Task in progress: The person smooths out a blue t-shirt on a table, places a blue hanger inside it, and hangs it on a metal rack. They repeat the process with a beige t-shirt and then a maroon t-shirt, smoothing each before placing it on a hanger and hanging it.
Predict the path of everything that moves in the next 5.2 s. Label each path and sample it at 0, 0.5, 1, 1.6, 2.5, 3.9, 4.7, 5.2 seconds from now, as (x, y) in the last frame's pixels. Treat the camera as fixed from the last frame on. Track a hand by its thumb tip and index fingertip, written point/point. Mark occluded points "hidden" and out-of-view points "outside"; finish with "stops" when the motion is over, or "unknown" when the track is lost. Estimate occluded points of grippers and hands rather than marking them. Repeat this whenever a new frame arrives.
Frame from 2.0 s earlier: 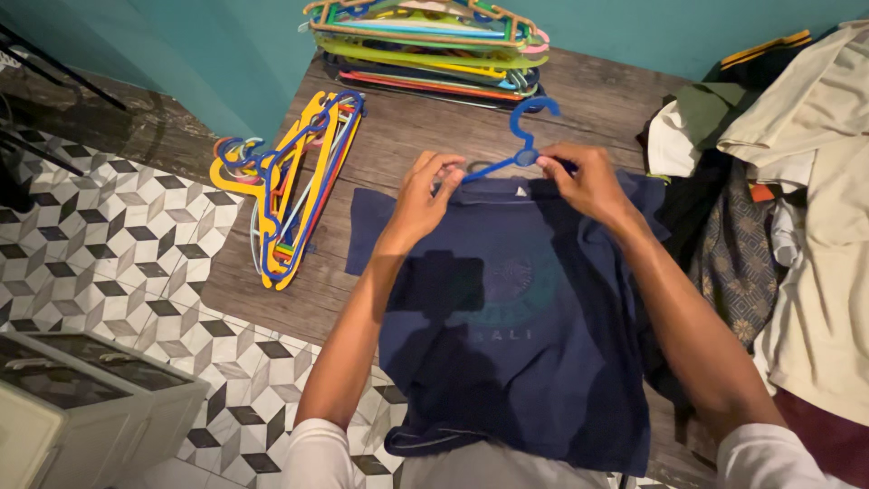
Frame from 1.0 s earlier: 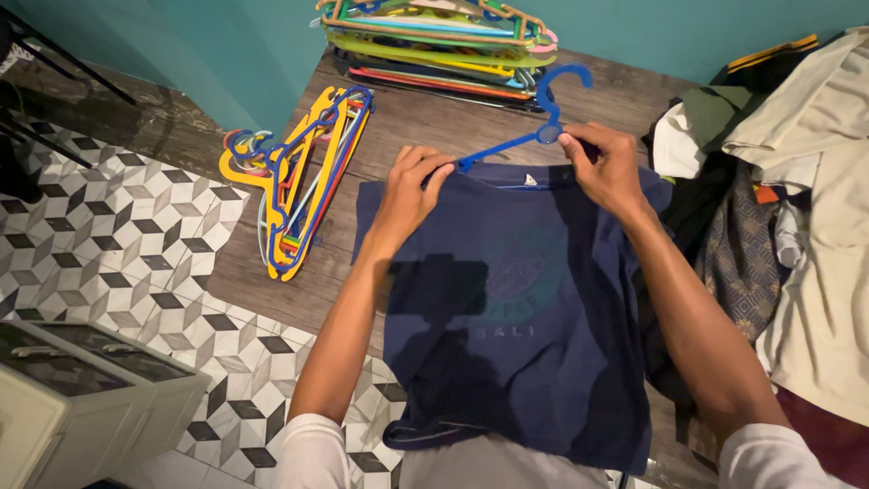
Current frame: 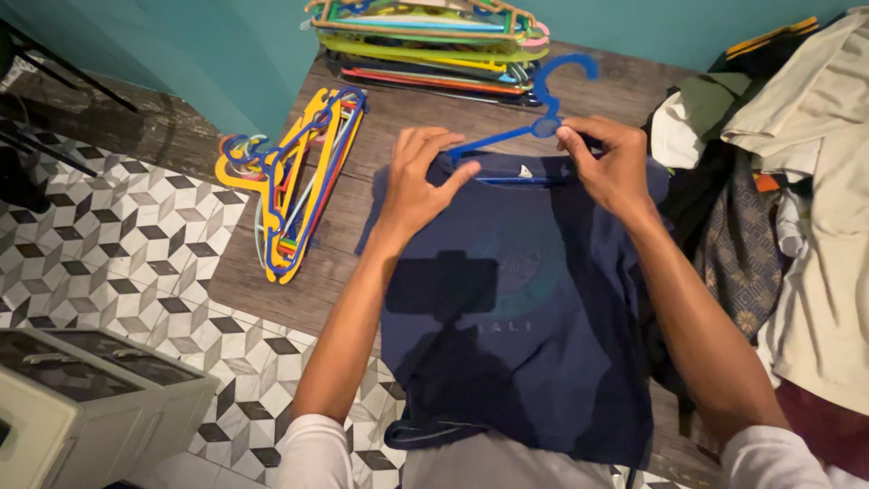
navy blue t-shirt: (516, 299) (508, 283) (489, 233) (476, 235) (475, 224) (508, 254) (546, 250) (557, 259)
blue plastic hanger: (545, 132) (517, 100) (436, 35) (463, 65) (457, 80) (525, 91) (593, 102) (638, 123)
left hand: (470, 165)/(458, 140) (433, 127)/(429, 120) (363, 83)/(353, 75) (392, 104)/(385, 99) (373, 60)/(363, 46) (443, 119)/(434, 107) (503, 121)/(496, 111) (550, 121)/(543, 111)
right hand: (562, 130)/(562, 126) (599, 163)/(615, 117) (663, 145)/(663, 143) (538, 275)/(541, 267) (618, 386)/(611, 383) (665, 270)/(670, 265) (660, 181)/(693, 145) (703, 181)/(716, 165)

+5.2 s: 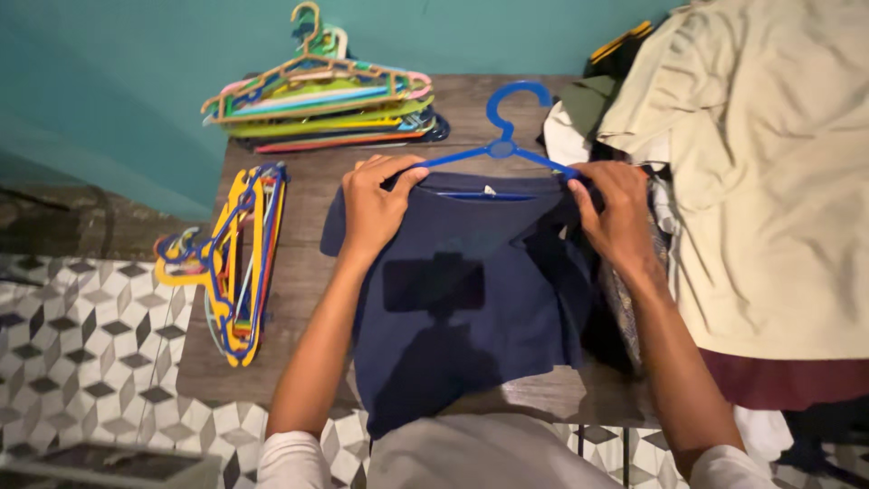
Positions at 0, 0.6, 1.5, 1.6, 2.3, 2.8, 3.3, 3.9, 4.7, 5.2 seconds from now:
navy blue t-shirt: (468, 285) (472, 281) (607, 283) (631, 306) (716, 479) (662, 410) (642, 426) (648, 420) (742, 463) (829, 432)
blue plastic hanger: (501, 152) (547, 175) outside outside outside outside outside outside outside outside
left hand: (425, 169)/(418, 161) (459, 172)/(456, 162) (481, 286)/(481, 267) (502, 300)/(509, 283) (606, 377)/(657, 362) (715, 442)/(741, 438) (677, 386)/(705, 393) (702, 412)/(723, 409) outside outside
right hand: (572, 186)/(577, 170) (594, 200)/(600, 184) outside outside outside outside outside outside outside outside

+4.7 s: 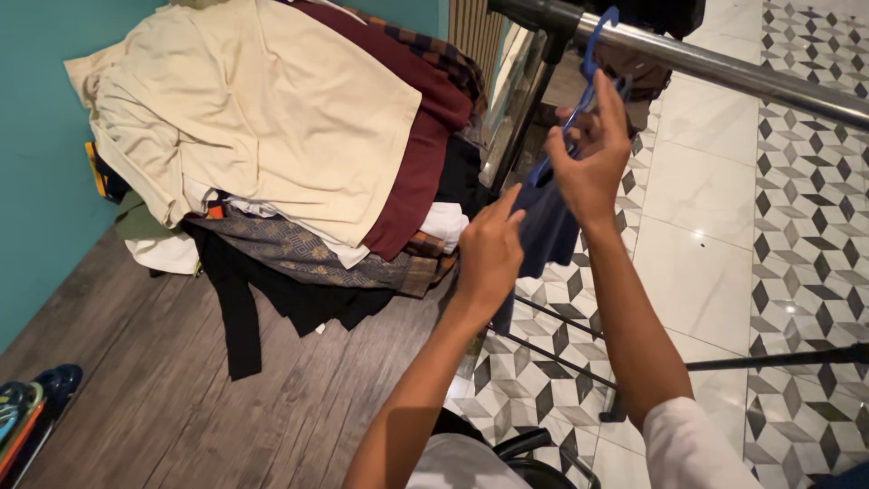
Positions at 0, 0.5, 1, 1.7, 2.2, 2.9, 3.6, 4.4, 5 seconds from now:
navy blue t-shirt: (543, 228) (534, 167) (532, 211) (501, 221) stops
blue plastic hanger: (577, 115) (568, 98) (584, 83) (551, 152) stops
left hand: (518, 214)/(516, 187) (532, 211)/(528, 177) (507, 233)/(511, 205) (425, 338)/(425, 329) (350, 438)/(355, 428) outside outside (317, 345)/(314, 340) (377, 241)/(356, 220)
right hand: (557, 129)/(598, 69) (556, 113)/(585, 61) (546, 129)/(578, 77) (450, 252)/(457, 210) (375, 345)/(365, 316) (281, 478)/(264, 465) (304, 464)/(287, 452) (357, 303)/(346, 291) (404, 253)/(399, 240)

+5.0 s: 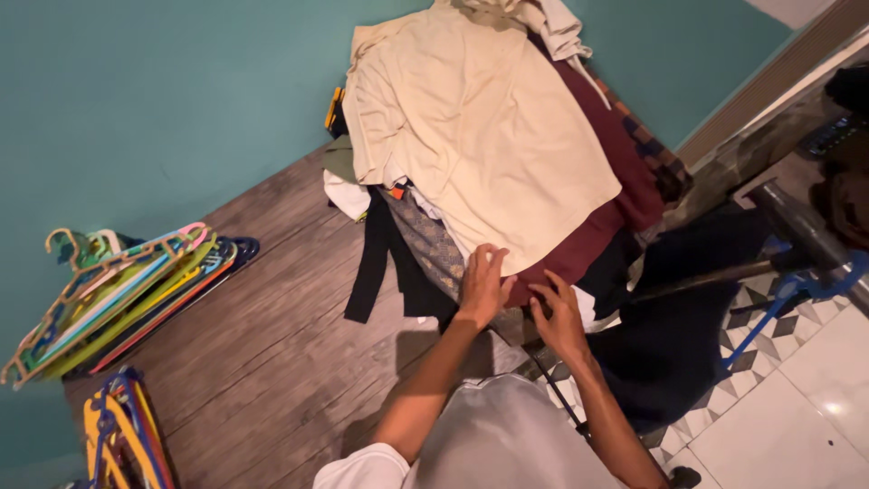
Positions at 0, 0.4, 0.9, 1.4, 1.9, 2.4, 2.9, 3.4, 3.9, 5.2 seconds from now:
beige t-shirt: (482, 133) (480, 137) (451, 173) (423, 211) (416, 205) (425, 245) (438, 303) (445, 309) (454, 342) (348, 416)
left hand: (514, 279)/(506, 251) (502, 279)/(497, 275) (488, 343)/(481, 334) (493, 487)/(487, 473) (421, 336)/(424, 331) (438, 347)/(435, 315) (432, 405)/(438, 382) (429, 408)/(430, 383) (448, 444)/(442, 455) outside
right hand: (531, 301)/(532, 286) (543, 280)/(543, 271) (541, 267)/(515, 258) (462, 296)/(475, 281) (454, 367)/(456, 356) (447, 377)/(464, 402) (446, 274)/(448, 229) (454, 302)/(467, 276) (469, 327)/(475, 315) (393, 442)/(395, 422)

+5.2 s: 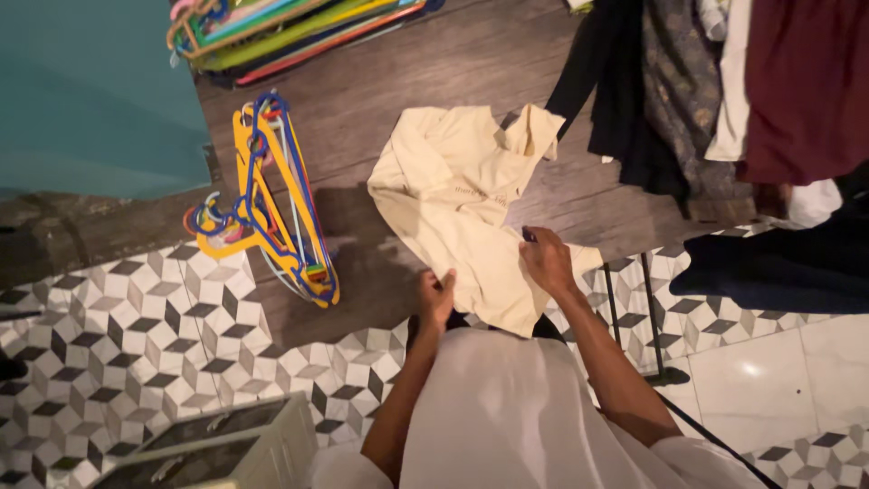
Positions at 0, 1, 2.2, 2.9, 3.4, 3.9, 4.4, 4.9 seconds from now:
beige t-shirt: (468, 204) (472, 226) (512, 227) (561, 222) (563, 224) (553, 237) (489, 268) (496, 276)
left hand: (453, 268)/(446, 270) (437, 272)/(433, 280) (443, 266)/(442, 275) (459, 260)/(450, 265) (492, 230)/(459, 205) (385, 258)/(372, 245) (405, 272)/(394, 257) (416, 276)/(393, 272)
right hand: (521, 245)/(527, 228) (574, 259)/(577, 269) (590, 243)/(594, 238) (655, 226)/(670, 211) (658, 228)/(671, 231) (721, 202)/(740, 193) (571, 240)/(590, 214) (603, 224)/(610, 223)

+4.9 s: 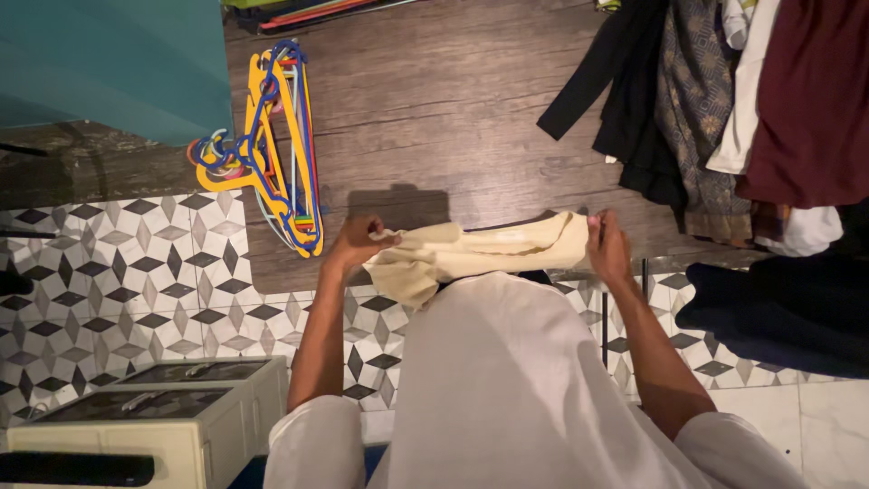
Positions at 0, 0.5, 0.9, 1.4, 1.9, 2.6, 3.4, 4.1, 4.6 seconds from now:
beige t-shirt: (478, 253) (508, 244) (501, 259) (525, 256) (585, 252) (564, 234) (540, 304) (522, 241) (499, 269)
left hand: (399, 240)/(379, 234) (388, 229)/(382, 230) (376, 268)/(371, 245) (356, 238)/(360, 227) (402, 303)/(403, 295) (376, 295)/(387, 290) (340, 310)/(346, 312) (317, 262)/(333, 250) (264, 254)/(288, 240)
right hand: (589, 218)/(597, 219) (646, 205)/(650, 203) (637, 254)/(646, 225) (703, 272)/(683, 248) (771, 190)/(743, 175) (752, 239)/(745, 243) (737, 258)/(730, 253) (737, 229)/(722, 213) (722, 251)/(714, 247)

